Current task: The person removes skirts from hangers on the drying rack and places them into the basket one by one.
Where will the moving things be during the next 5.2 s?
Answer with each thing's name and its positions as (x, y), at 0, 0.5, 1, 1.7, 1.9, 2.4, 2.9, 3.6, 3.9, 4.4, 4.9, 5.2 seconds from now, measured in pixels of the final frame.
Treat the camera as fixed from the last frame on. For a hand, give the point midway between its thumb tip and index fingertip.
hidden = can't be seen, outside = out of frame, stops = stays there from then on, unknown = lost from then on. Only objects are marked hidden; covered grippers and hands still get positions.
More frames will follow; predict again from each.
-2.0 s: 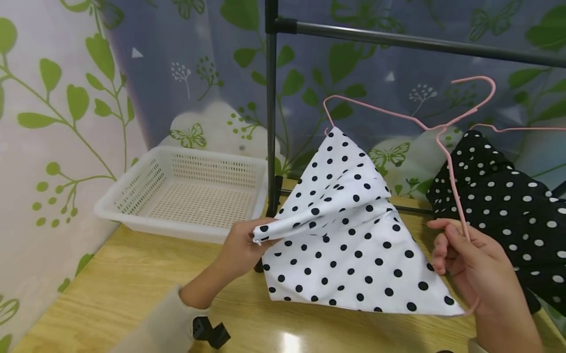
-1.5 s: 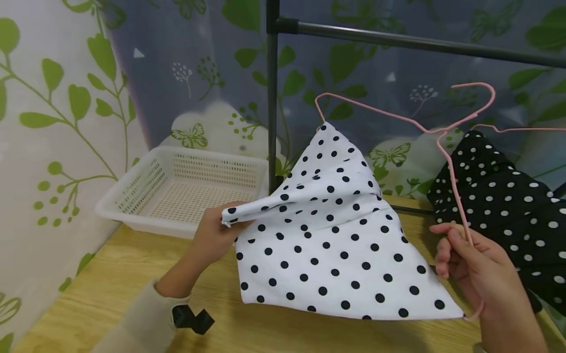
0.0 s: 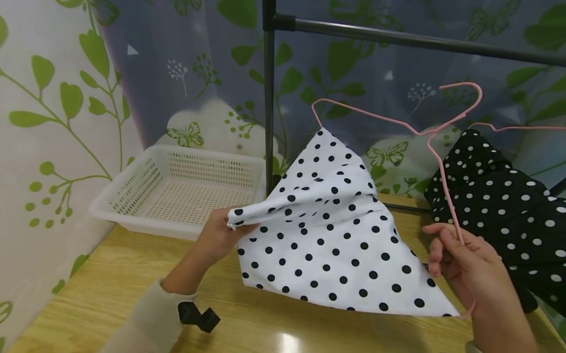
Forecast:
white skirt with black polka dots: (334, 235) (339, 232) (349, 238) (330, 243) (326, 242) (321, 237) (319, 236) (319, 236) (316, 237) (309, 235) (297, 235) (291, 230)
pink wire hanger: (430, 142) (428, 144) (433, 140) (430, 146) (429, 147) (432, 147) (433, 147) (434, 149) (426, 151) (424, 153) (417, 158) (401, 164)
left hand: (262, 217) (273, 240) (292, 257) (253, 216) (247, 209) (238, 199) (233, 192) (226, 187) (221, 183) (216, 173) (206, 171) (206, 167)
right hand: (425, 227) (422, 224) (422, 221) (422, 227) (423, 229) (426, 229) (428, 230) (431, 233) (427, 234) (426, 235) (426, 241) (417, 244)

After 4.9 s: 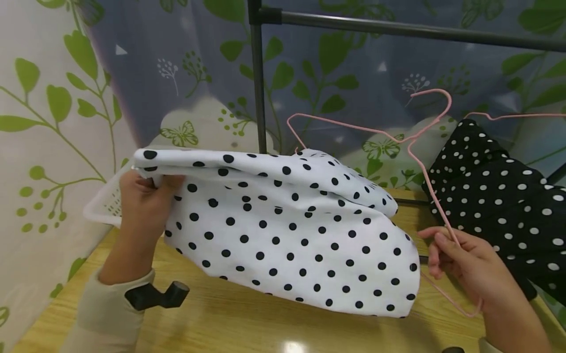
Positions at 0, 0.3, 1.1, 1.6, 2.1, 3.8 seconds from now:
white skirt with black polka dots: (287, 230) (281, 226) (259, 219) (235, 239) (221, 204) (150, 132)
pink wire hanger: (409, 149) (393, 156) (413, 150) (414, 150) (412, 148) (415, 119)
left hand: (194, 168) (193, 164) (178, 161) (180, 148) (168, 111) outside
right hand: (420, 233) (411, 236) (422, 233) (423, 235) (420, 232) (412, 216)

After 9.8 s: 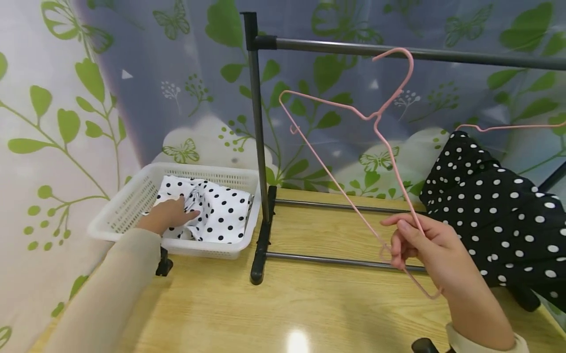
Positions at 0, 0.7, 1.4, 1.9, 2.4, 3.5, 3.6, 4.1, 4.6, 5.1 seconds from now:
white skirt with black polka dots: (206, 210) (210, 210) (187, 206) stops
pink wire hanger: (376, 126) (365, 110) (343, 100) (330, 100) (318, 98) (305, 108) (305, 107) (307, 107) stops
left hand: (195, 202) (202, 181) (236, 146) (262, 147) (268, 161) stops
right hand: (385, 221) (375, 204) (352, 189) (341, 184) (333, 181) (342, 173) (343, 172) (351, 178) (360, 183) (381, 185)

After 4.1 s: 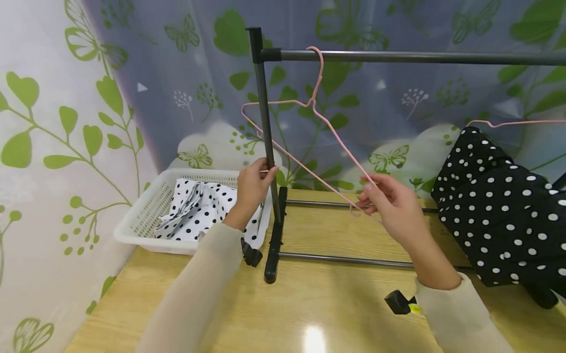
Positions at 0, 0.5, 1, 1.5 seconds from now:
right hand: (358, 181) (367, 185) (388, 187) (417, 186)

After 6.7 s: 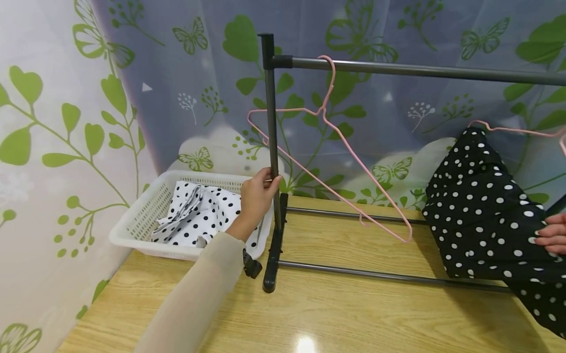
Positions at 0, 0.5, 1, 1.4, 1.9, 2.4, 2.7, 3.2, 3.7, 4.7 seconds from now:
black skirt with white polka dots: hidden hidden (475, 207) (453, 215) (434, 215) (419, 219) (412, 220) (402, 224) (396, 225) (389, 228)
pink wire hanger with notched shoulders: hidden hidden (559, 121) (537, 129) (507, 133) (485, 139) (478, 141) (469, 146) (461, 148) (450, 150)
left hand: (281, 174) (280, 174) (280, 174) (280, 175) (280, 175) (280, 175) (281, 175) (281, 175) (280, 173) (302, 203)

